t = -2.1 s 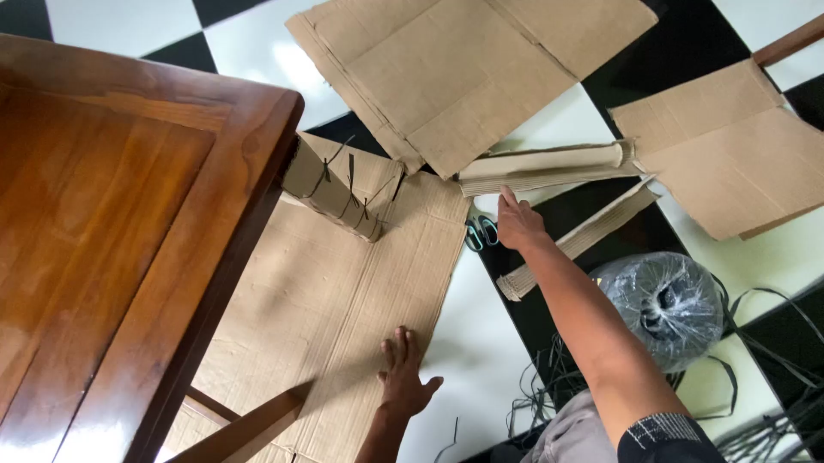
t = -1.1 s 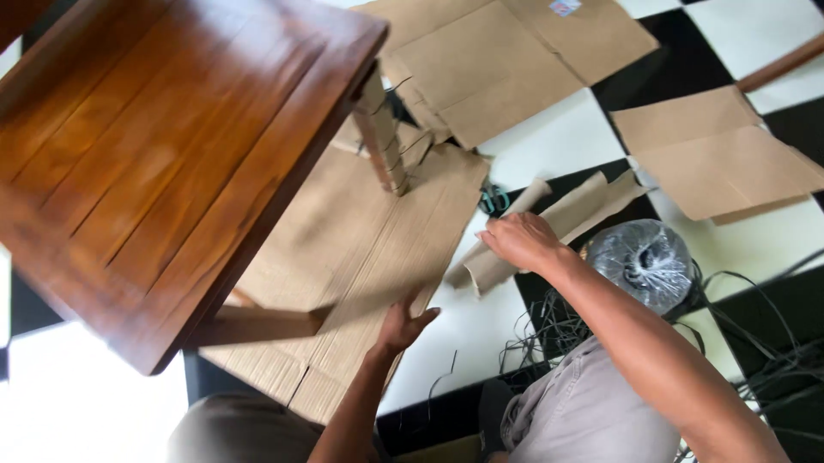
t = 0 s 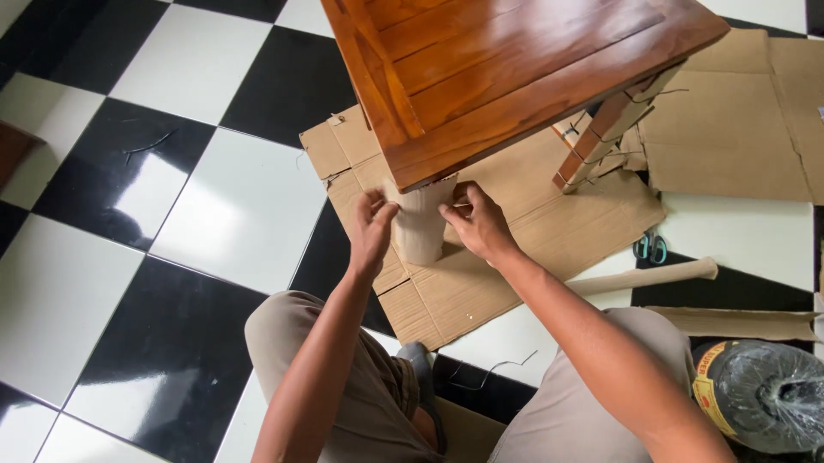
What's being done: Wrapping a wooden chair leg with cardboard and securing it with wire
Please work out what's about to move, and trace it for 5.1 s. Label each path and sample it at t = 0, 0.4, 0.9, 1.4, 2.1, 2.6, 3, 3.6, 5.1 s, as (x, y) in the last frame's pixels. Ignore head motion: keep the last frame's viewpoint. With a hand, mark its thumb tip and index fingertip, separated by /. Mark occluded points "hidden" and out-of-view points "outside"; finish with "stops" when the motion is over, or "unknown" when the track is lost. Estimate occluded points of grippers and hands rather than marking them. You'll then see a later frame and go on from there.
wide curved cardboard strip: (420, 224) (425, 228) (422, 226) (422, 229) (416, 220) (431, 191) stops
left hand: (398, 207)/(389, 194) (403, 204)/(408, 186) (396, 200)/(407, 184) (427, 213)/(413, 195) (438, 251)/(387, 232) (489, 296)/(485, 289) (520, 339)/(518, 332) (545, 358)/(542, 352) (547, 346)/(546, 339)
right hand: (440, 209)/(453, 199) (442, 205)/(450, 196) (436, 215)/(443, 207) (438, 221)/(443, 217) (466, 239)/(473, 232) (537, 286)/(533, 281) (555, 347)/(557, 343) (603, 378)/(599, 383) (602, 362)/(596, 353)

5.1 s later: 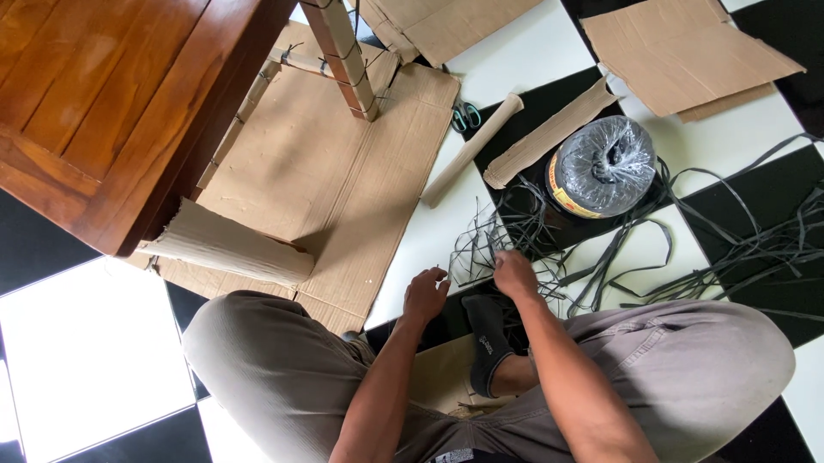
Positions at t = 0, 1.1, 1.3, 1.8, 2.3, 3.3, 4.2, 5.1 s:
wide curved cardboard strip: (232, 246) (232, 246) (232, 246) (232, 246) (232, 246) (215, 235) (206, 230) (187, 256)
short black tie strand: (489, 252) (441, 235) (424, 233) (364, 261) (333, 262) (229, 209) (211, 205) (143, 257)
short black tie strand: hidden hidden (457, 245) (432, 212) (393, 247) stops
left hand: (447, 283)/(446, 276) (448, 233)/(448, 240) (428, 230)/(428, 240) (351, 250)/(356, 257) (335, 254)/(341, 260) (217, 227)/(127, 201) (237, 206)/(187, 199) (168, 246)/(143, 214)
right hand: (501, 260)/(496, 253) (453, 245)/(455, 245) (446, 239)/(451, 241) (435, 211)/(443, 212) (332, 260)/(341, 258) (215, 221)/(228, 199) (213, 201)/(200, 198) (161, 253)/(173, 220)

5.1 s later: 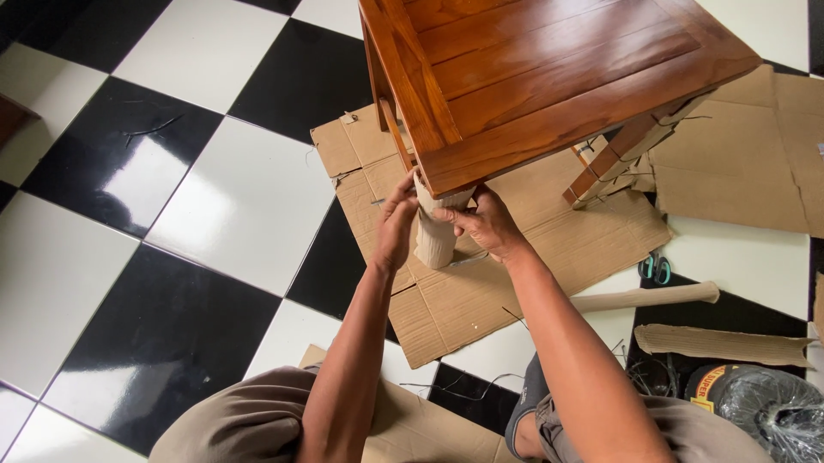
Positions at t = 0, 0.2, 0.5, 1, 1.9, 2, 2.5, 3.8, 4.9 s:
short black tie strand: (402, 199) (401, 198) (414, 201) (430, 204) (446, 218) (444, 221) (436, 229) (438, 229) (447, 230)
left hand: (418, 203)/(417, 169) (410, 191)/(412, 179) (401, 188)/(404, 195) (424, 200)/(428, 203) (440, 219)/(441, 219) (439, 223)/(440, 225) (431, 227)/(430, 227) (433, 238)/(429, 231) (446, 235)/(447, 236)
right hand: (431, 212)/(445, 193) (431, 208)/(445, 189) (431, 207)/(447, 191) (438, 205)/(476, 202) (451, 227)/(446, 226) (446, 233)/(442, 233) (432, 249)/(428, 256) (435, 234)/(436, 247) (444, 243)/(447, 234)

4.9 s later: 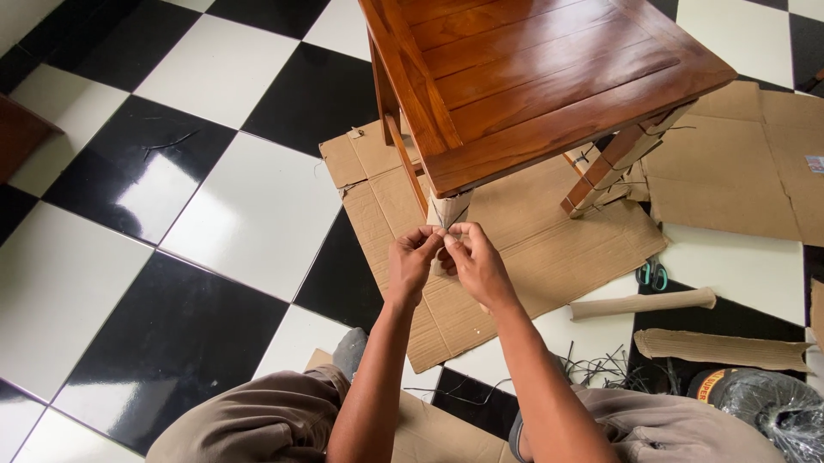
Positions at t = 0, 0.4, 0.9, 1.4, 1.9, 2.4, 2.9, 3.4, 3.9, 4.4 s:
short black tie strand: (447, 228) (447, 228) (438, 227) (441, 223) (443, 221) (439, 221) (438, 207) (441, 210) (446, 219) (448, 217)
left hand: (446, 232)/(447, 233) (442, 239)/(443, 238) (433, 232)/(431, 237) (432, 223)/(439, 226) (447, 237)/(445, 219) (436, 227)/(431, 222) (422, 205)/(418, 205) (426, 196)/(425, 194) (436, 228)/(434, 228) (454, 236)/(451, 229)
right hand: (444, 239)/(447, 232) (451, 239)/(449, 239) (445, 241)/(440, 239) (443, 231)/(442, 238) (446, 231)/(451, 244) (447, 229)/(447, 230) (460, 222)/(451, 218) (463, 233)/(450, 228) (462, 241)/(451, 234) (462, 225)/(458, 222)

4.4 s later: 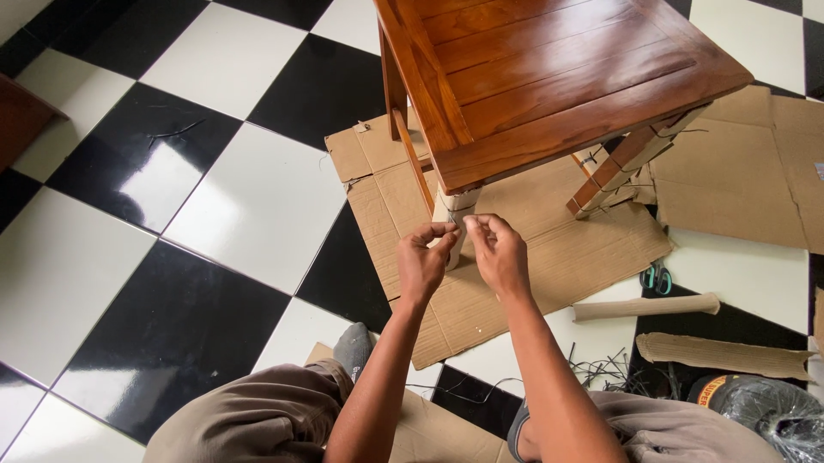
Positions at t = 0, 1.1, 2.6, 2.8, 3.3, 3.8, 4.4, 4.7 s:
left hand: (461, 235)/(458, 229) (446, 233)/(445, 225) (439, 213)/(441, 211) (439, 213)/(441, 212) (440, 222)/(441, 214) (437, 218)/(440, 215) (440, 221)/(443, 220) (439, 222)/(443, 221)
right hand: (469, 225)/(465, 222) (451, 218)/(444, 214) (451, 217)/(444, 212) (448, 218)/(444, 212) (448, 221)/(445, 216) (447, 222)/(447, 219) (461, 216)/(460, 217) (465, 214)/(465, 216)

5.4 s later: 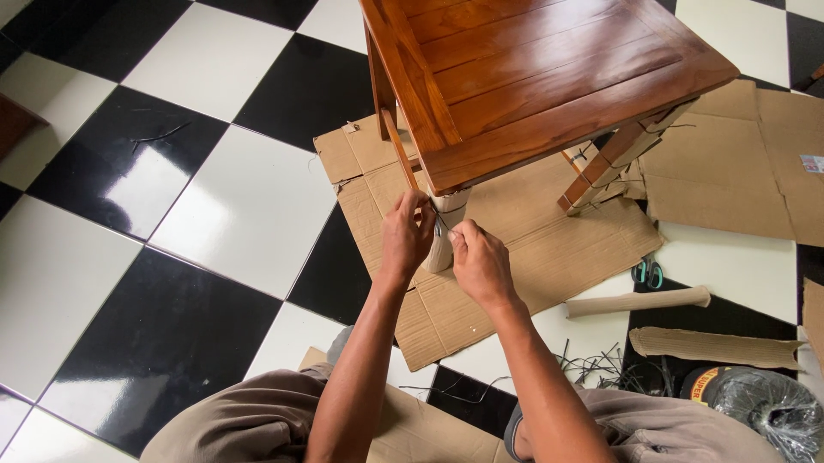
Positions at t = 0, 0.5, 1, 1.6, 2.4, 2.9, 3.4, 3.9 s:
short black tie strand: (439, 213) (439, 213) (455, 196) stops
short black tie strand: hidden hidden (524, 314) (533, 301) (489, 287) (472, 271) (511, 207) (472, 199)
left hand: (428, 206)/(428, 203) (426, 203)/(429, 199) (445, 263)/(444, 259) (454, 308)/(454, 306) (484, 285)/(480, 280) (472, 262)/(470, 263) (424, 200)/(420, 194) (437, 178)/(438, 178)
right hand: (455, 238)/(454, 240) (454, 239)/(456, 246) (520, 260)/(521, 266) (538, 316)/(530, 309) (505, 289)/(493, 280) (474, 279)/(478, 276) (511, 216)/(514, 216) (475, 197)/(474, 197)

